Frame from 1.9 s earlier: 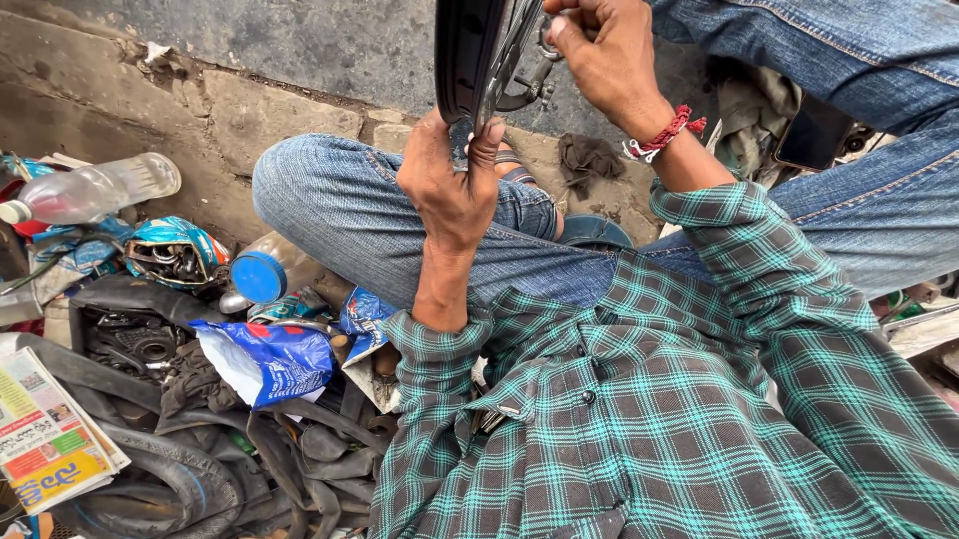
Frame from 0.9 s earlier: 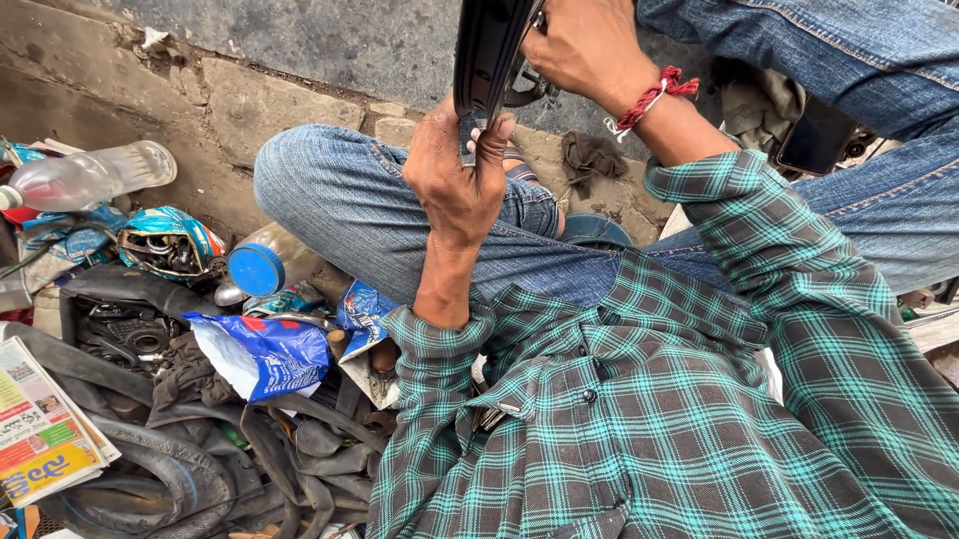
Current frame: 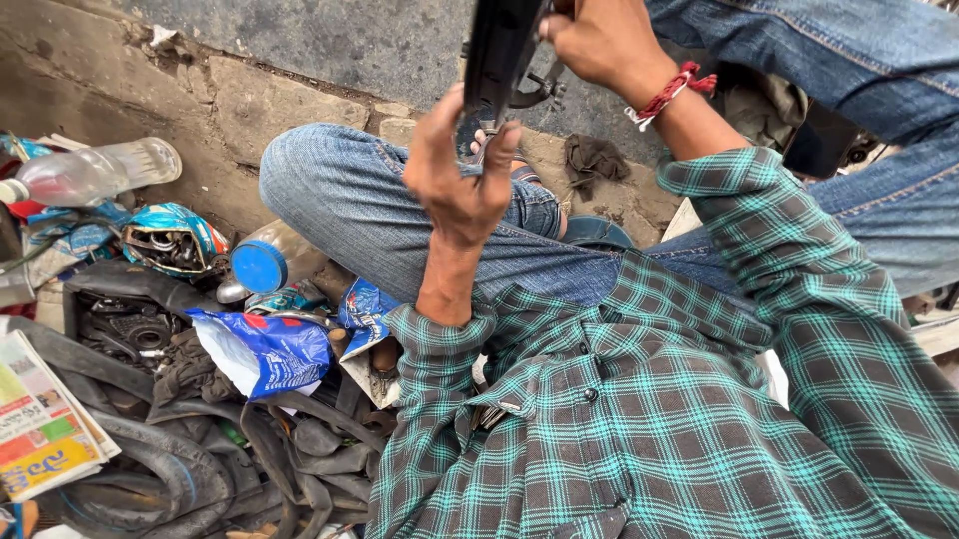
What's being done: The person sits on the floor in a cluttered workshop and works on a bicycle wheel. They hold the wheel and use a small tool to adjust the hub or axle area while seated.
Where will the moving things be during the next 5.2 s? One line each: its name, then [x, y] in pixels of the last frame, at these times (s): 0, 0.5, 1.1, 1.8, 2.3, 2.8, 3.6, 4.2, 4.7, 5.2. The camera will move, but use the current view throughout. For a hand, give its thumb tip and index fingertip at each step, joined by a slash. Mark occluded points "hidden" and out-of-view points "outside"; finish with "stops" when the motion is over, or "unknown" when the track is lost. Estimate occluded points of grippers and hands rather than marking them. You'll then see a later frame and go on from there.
black spoked bicycle wheel: [502, 52] [486, 51] [482, 59] [494, 58] [494, 57] [496, 54] [493, 50] [493, 46] [491, 51] [491, 54]
left hand: [514, 134]/[469, 96] [520, 120]/[467, 79] [513, 111]/[475, 85] [512, 114]/[481, 90] [511, 114]/[481, 92] [512, 115]/[476, 89] [510, 114]/[474, 90] [511, 112]/[483, 97] stops
right hand: [548, 26]/[554, 22] outside/[611, 29] [547, 26]/[551, 27] [539, 32]/[544, 20] [533, 33]/[547, 24] [548, 31]/[549, 32] [550, 38]/[552, 30] [548, 26]/[541, 10] [543, 24]/[547, 20] [523, 36]/[543, 5]

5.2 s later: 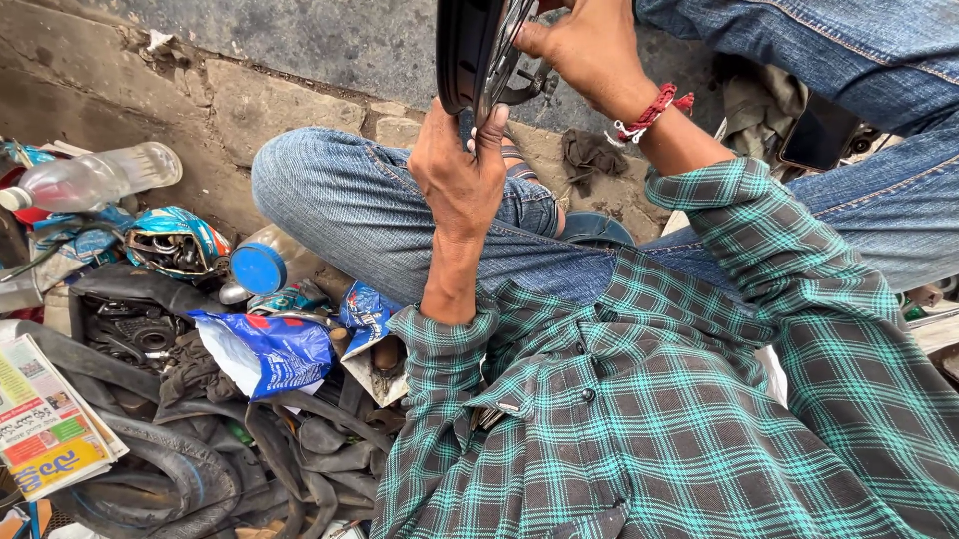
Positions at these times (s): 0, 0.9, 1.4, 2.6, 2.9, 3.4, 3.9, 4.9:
small metal wrench: [531, 14] [517, 11] hidden [514, 34] [509, 48] [528, 22] hidden hidden
right hand: [515, 32]/[534, 1] [501, 12]/[529, 23] [527, 2]/[537, 26] [541, 27]/[521, 26] [531, 20]/[508, 18] [532, 27]/[536, 18] [528, 27]/[515, 16] [526, 36]/[515, 8]

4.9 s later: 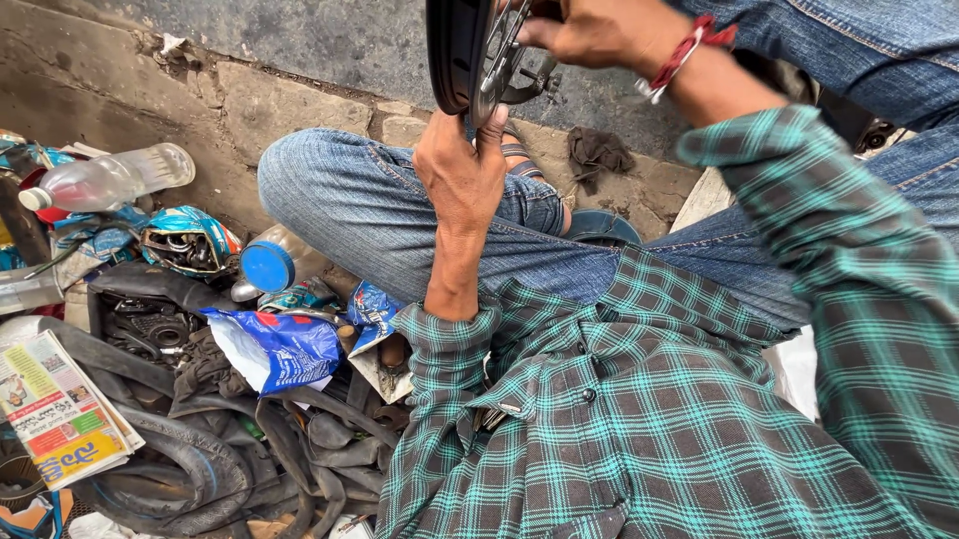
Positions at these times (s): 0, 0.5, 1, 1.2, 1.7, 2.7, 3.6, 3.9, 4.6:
small metal wrench: hidden hidden [513, 7] [519, 13] [521, 18] outside [523, 20] [519, 16] hidden
right hand: [529, 36]/[518, 8] [509, 27]/[522, 11] [495, 9]/outside [511, 29]/[523, 15] [520, 34]/[526, 24] [535, 11]/[550, 9] [515, 45]/[521, 8] [523, 41]/[524, 30] [495, 42]/[514, 15]

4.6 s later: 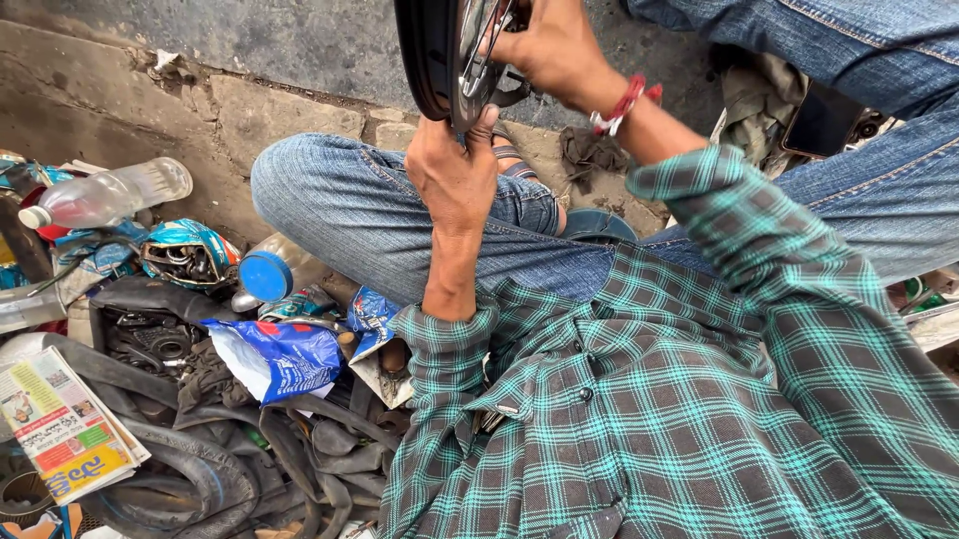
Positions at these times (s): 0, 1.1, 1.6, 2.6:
right hand: [482, 45]/[500, 18] [519, 34]/[527, 16] [523, 39]/[524, 27] [510, 30]/[525, 29]

